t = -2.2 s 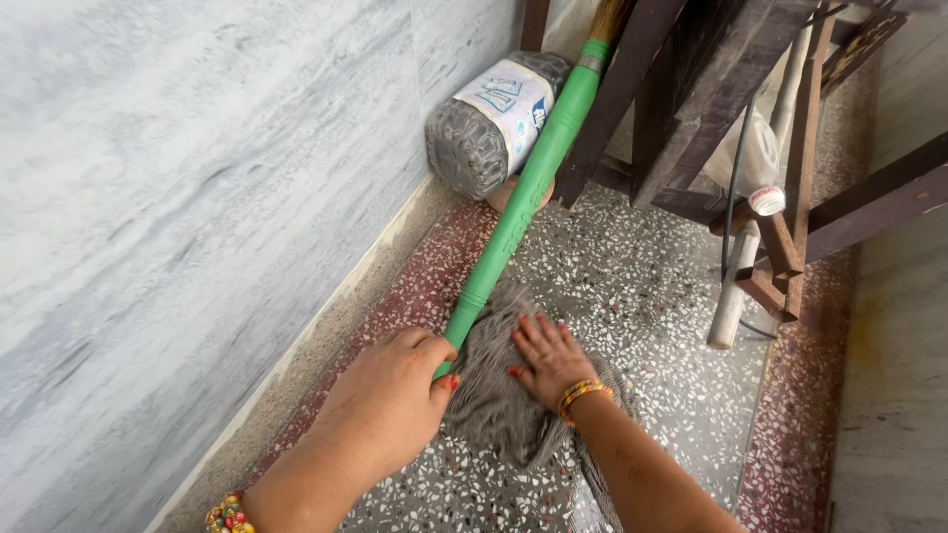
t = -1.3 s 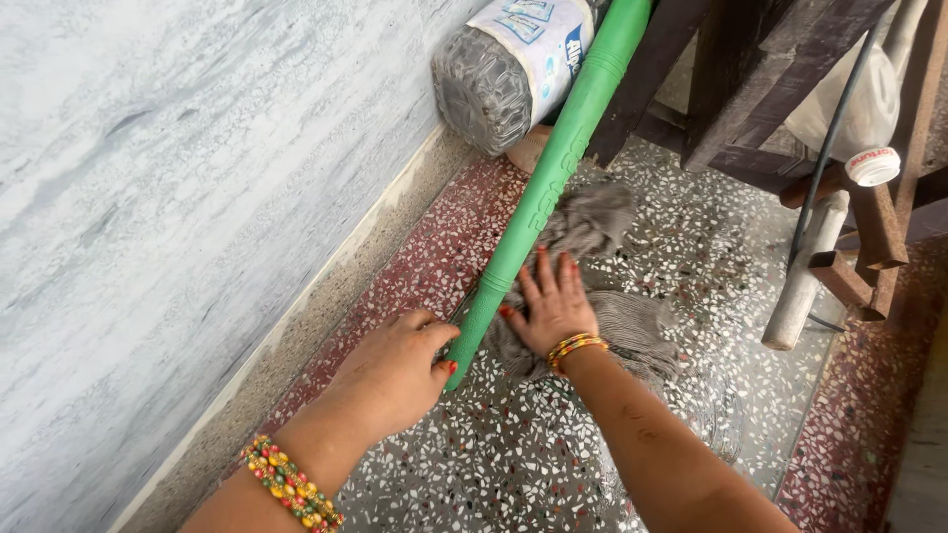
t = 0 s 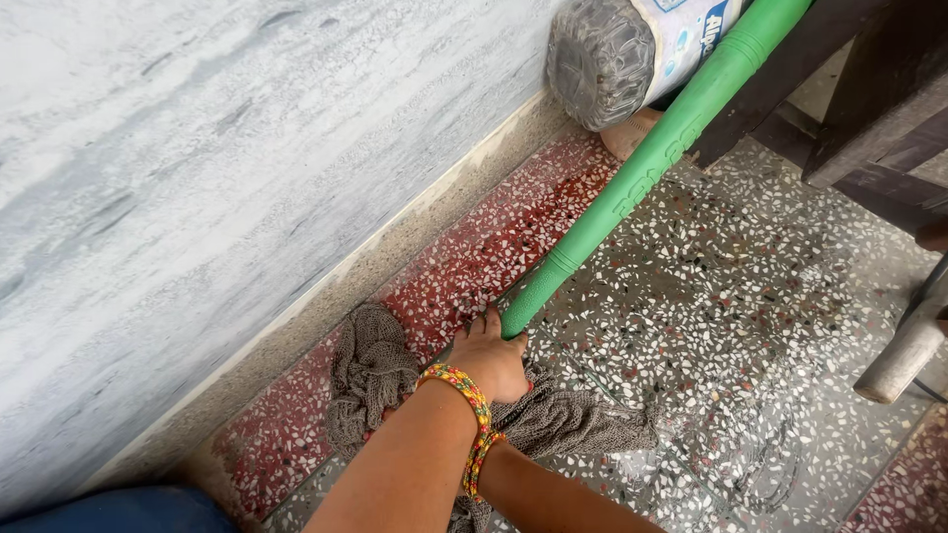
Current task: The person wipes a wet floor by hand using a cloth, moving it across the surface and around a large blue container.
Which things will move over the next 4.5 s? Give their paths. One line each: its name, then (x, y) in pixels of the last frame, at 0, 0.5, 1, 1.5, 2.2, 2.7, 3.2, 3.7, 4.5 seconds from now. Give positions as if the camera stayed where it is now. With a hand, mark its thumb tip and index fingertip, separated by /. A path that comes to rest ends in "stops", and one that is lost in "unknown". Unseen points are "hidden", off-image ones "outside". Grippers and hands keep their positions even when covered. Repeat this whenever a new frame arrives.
grey-brown cleaning cloth: (467, 400) (532, 339) (759, 346) (796, 468) (431, 467) (486, 375) (415, 393) outside hidden
broom with green handle: (670, 141) (682, 175) (658, 182) (678, 224) (539, 351) stops
left hand: (521, 382)/(522, 334) (474, 347)/(482, 320) (466, 363)/(465, 319) (471, 378)/(480, 328) (409, 372)/(404, 334) (338, 354)/(355, 306) outside unknown
right hand: (406, 459)/(395, 443) (535, 330)/(517, 293) (796, 345)/(822, 322) (784, 477)/(828, 476) (393, 471)/(360, 444) (434, 354)/(430, 305) (330, 332)/(323, 310) (192, 532)/(191, 499) outside

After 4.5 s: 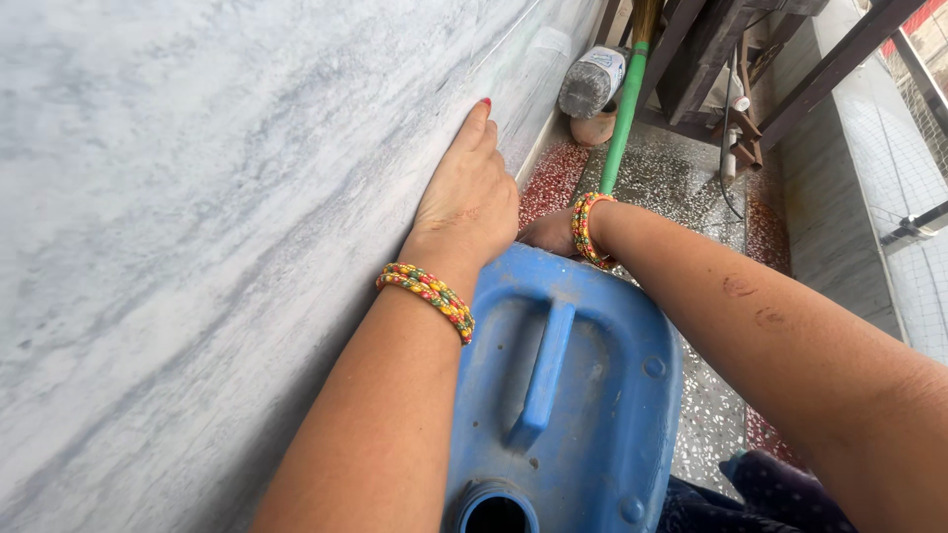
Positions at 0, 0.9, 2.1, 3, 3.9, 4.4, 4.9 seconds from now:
grey-brown cleaning cloth: hidden (596, 175) (526, 216) (704, 294) (612, 249) (643, 171) (579, 206)
left hand: (509, 192)/(481, 178) (639, 105)/(623, 105) (608, 214)/(603, 204) (588, 185)/(575, 189) (608, 154)/(600, 150) (610, 161)/(603, 162) (625, 144)/(618, 147)
right hand: (512, 263)/(504, 264) (572, 211)/(568, 211) (526, 280)/(514, 254) (697, 341)/(726, 334) (544, 241)/(537, 225) (573, 135)/(563, 135) (571, 222)/(569, 208)

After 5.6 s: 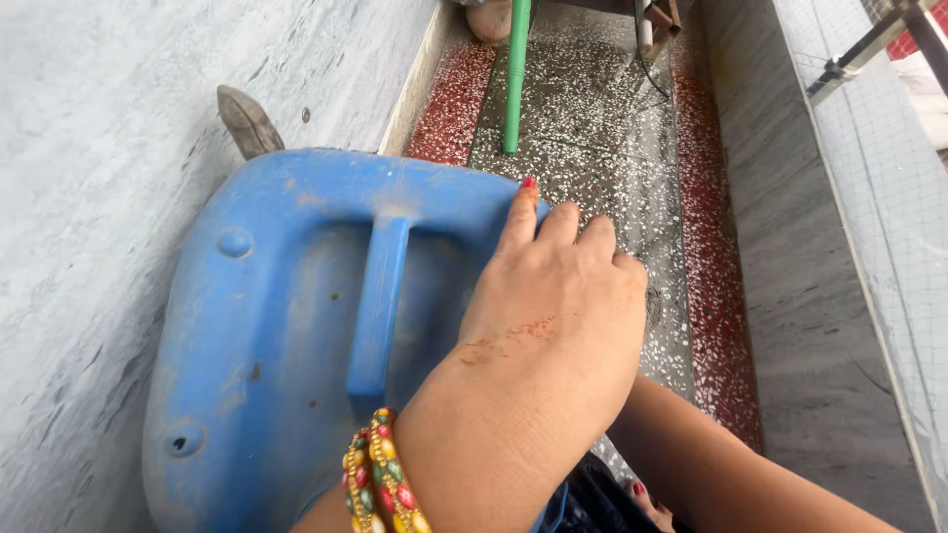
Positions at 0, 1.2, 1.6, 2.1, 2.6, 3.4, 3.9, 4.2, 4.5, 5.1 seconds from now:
grey-brown cleaning cloth: hidden (527, 291) (684, 242) (609, 395) (564, 311) (558, 453) (537, 321) (539, 327) (531, 309) (550, 368)
left hand: (618, 310)/(612, 282) (680, 327)/(694, 314) (648, 298)/(649, 293) (651, 323)/(657, 314) (577, 389)/(575, 380) (517, 421)/(517, 389) (522, 390)/(517, 353) (524, 374)/(515, 345) (529, 372)/(522, 344) (502, 355)/(496, 331)
right hand: (477, 384)/(467, 352) (530, 353)/(524, 320) (669, 267)/(685, 245) (522, 505)/(498, 476) (568, 330)/(568, 299) (523, 501)/(511, 452) (529, 338)/(535, 304) (530, 338)/(538, 307) (527, 317)/(534, 284) (526, 429)/(504, 392)

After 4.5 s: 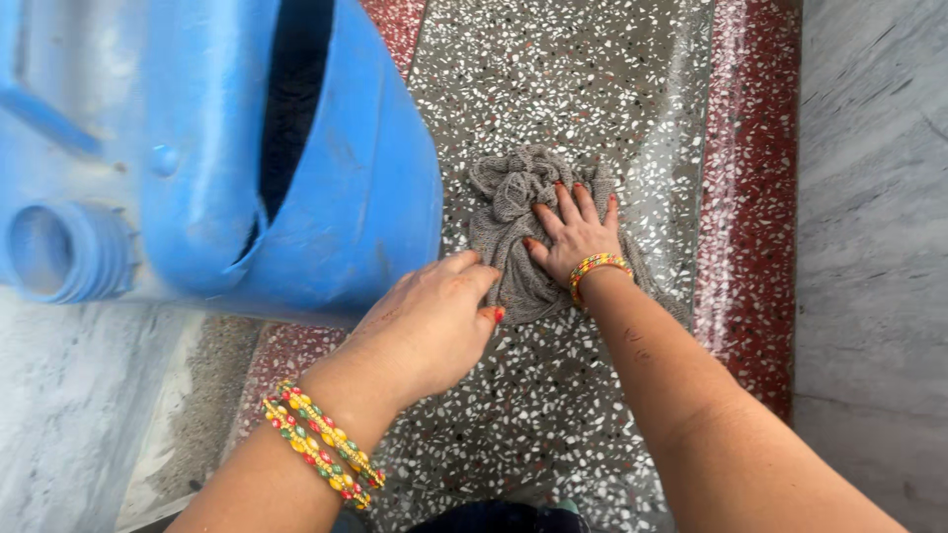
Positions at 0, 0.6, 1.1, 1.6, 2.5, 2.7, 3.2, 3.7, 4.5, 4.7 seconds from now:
grey-brown cleaning cloth: (533, 230) (550, 301) (541, 261) (480, 398) (623, 176) (518, 152) (712, 131) (759, 257) (624, 237) (711, 256)
left hand: (494, 308)/(493, 272) (454, 284)/(455, 253) (459, 282)/(461, 257) (461, 264)/(454, 245) (491, 230)/(450, 171) (486, 236)/(449, 170) (485, 223)/(447, 148) (486, 219)/(446, 146) (468, 198)/(442, 127) (464, 181)/(453, 120)
right hand: (527, 239)/(540, 200) (515, 367)/(496, 323) (487, 307)/(473, 264) (470, 502)/(441, 486) (566, 191)/(581, 158) (484, 176)/(477, 150) (721, 131)/(747, 118) (730, 256)/(771, 278) (629, 250)/(665, 230) (707, 271)/(753, 260)

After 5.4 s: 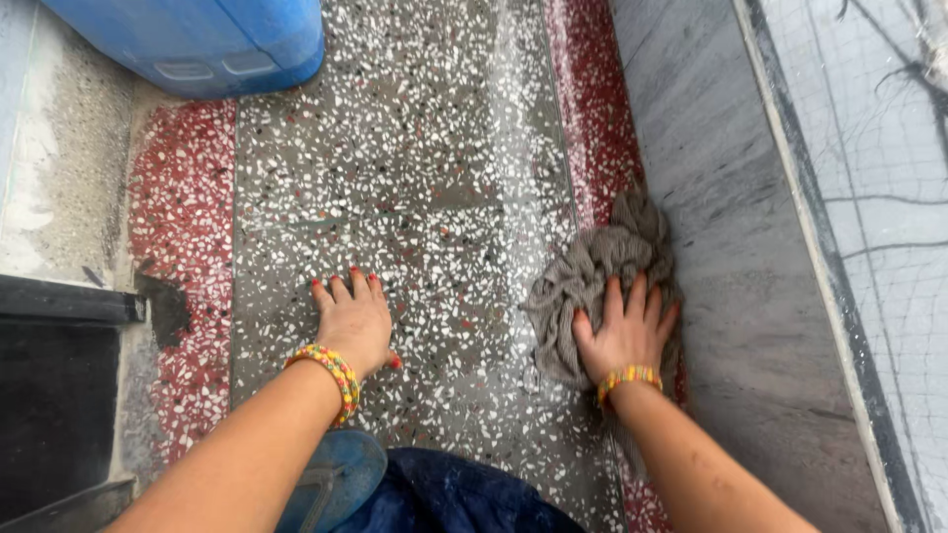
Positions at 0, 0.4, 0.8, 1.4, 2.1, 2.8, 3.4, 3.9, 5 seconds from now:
grey-brown cleaning cloth: (607, 296) (568, 227) (566, 203) (578, 154) (279, 410) (528, 272) (486, 304) (544, 213) (537, 252)
blue flip-flop: (333, 481) (333, 481) (333, 481) (277, 378) outside (100, 233) (211, 267) stops
left hand: (396, 365)/(367, 275) (359, 336)/(322, 271) (294, 373)/(275, 331) (261, 382)/(252, 351) (128, 186)/(77, 146) (152, 211)/(116, 186) (321, 256)/(308, 209) (374, 318)/(306, 229) (366, 280)/(296, 194)
right hand: (579, 314)/(618, 277) (560, 254)/(579, 211) (562, 224)/(577, 185) (557, 186)/(577, 161) (267, 524)/(214, 490) (543, 291)/(557, 249) (416, 334)/(433, 282) (558, 222)/(583, 186) (563, 295)/(578, 239)

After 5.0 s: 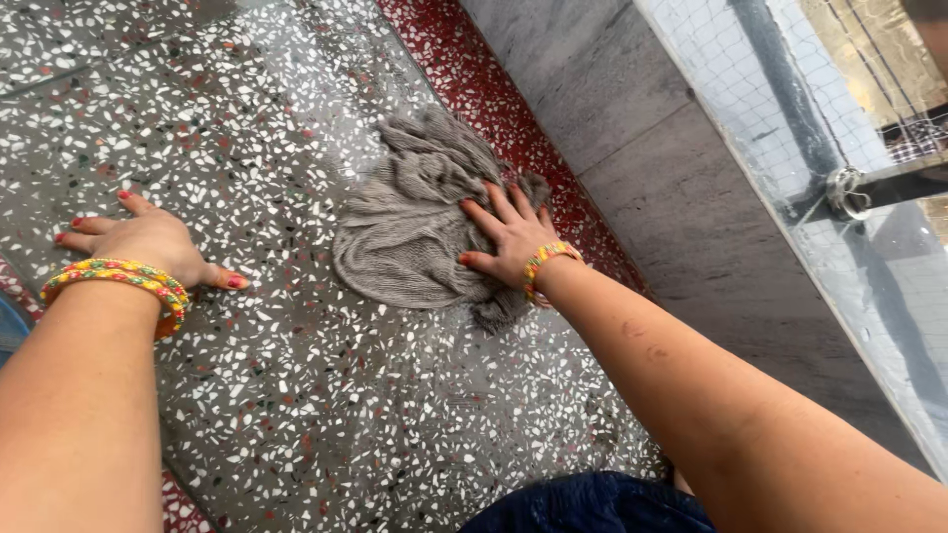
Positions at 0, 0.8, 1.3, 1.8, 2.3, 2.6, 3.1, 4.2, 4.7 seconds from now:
grey-brown cleaning cloth: (430, 222) (380, 294) (481, 222) (411, 350) (417, 226) (376, 221) (316, 181) (153, 233) outside
left hand: (240, 282)/(114, 192) (179, 277)/(67, 198) (215, 231)/(166, 166) (214, 239)/(174, 171) (98, 237)/(1, 202) (70, 221)/outside (72, 311)/outside outside outside
right hand: (463, 262)/(468, 203) (393, 328)/(394, 263) (513, 249)/(527, 226) (361, 400)/(384, 374) (471, 132)/(476, 124) (329, 211)/(364, 148) (284, 163)/(307, 108) (108, 278)/(95, 192) (25, 439)/outside

